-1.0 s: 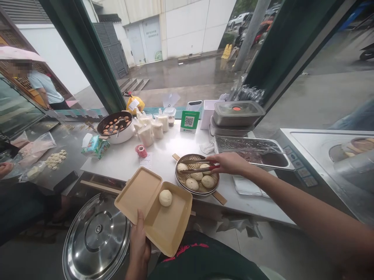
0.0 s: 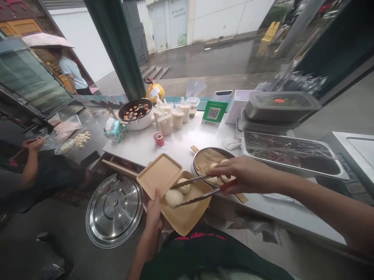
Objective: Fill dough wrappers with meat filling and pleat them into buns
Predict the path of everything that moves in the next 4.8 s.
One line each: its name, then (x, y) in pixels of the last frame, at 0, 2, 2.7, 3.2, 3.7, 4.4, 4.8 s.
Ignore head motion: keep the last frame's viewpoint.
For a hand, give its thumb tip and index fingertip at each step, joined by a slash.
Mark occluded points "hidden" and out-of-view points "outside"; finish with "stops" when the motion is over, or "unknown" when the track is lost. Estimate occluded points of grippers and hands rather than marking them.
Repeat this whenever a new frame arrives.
brown clamshell takeout box: (174, 193) (168, 197) (164, 200) (165, 197) (168, 197) (170, 198) (169, 201)
red-handled metal tongs: (202, 189) (237, 159) (237, 159) (236, 159) (210, 189) (210, 196) (247, 171)
white steamed bun: (183, 186) (177, 190) (173, 192) (173, 190) (176, 191) (181, 193) (181, 195)
white steamed bun: (174, 198) (168, 205) (165, 208) (165, 206) (166, 206) (168, 208) (169, 210)
white steamed bun: (212, 178) (212, 178) (206, 154) (203, 149) (187, 194) (194, 200) (194, 202)
left hand: (159, 188)/(161, 186) (154, 195)/(158, 195) (151, 197)/(155, 197) (151, 196)/(156, 196) (151, 195)/(156, 194) (154, 195)/(158, 195) (157, 198)/(160, 198)
right hand: (226, 189)/(207, 174) (256, 167)/(244, 154) (239, 158)/(242, 166) (245, 161)/(242, 169) (227, 192)/(207, 177) (220, 203)/(208, 185) (271, 177)/(253, 162)

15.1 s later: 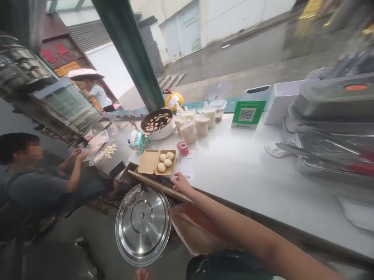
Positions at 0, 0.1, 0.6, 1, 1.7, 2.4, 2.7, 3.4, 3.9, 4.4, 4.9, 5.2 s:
brown clamshell takeout box: (158, 163) (158, 163) (157, 162) (168, 152) (169, 152) (165, 151) (163, 151) (162, 152) (164, 155) (164, 156) (161, 157) (159, 158)
right hand: (173, 180)/(174, 177) (173, 173)/(176, 169) (177, 171)/(175, 166) (179, 162)/(178, 161) (172, 166)/(176, 157) (170, 167)/(169, 160) (168, 168)/(167, 160) (168, 165)/(168, 158) (175, 159)/(174, 157) (171, 159)/(172, 157) stops

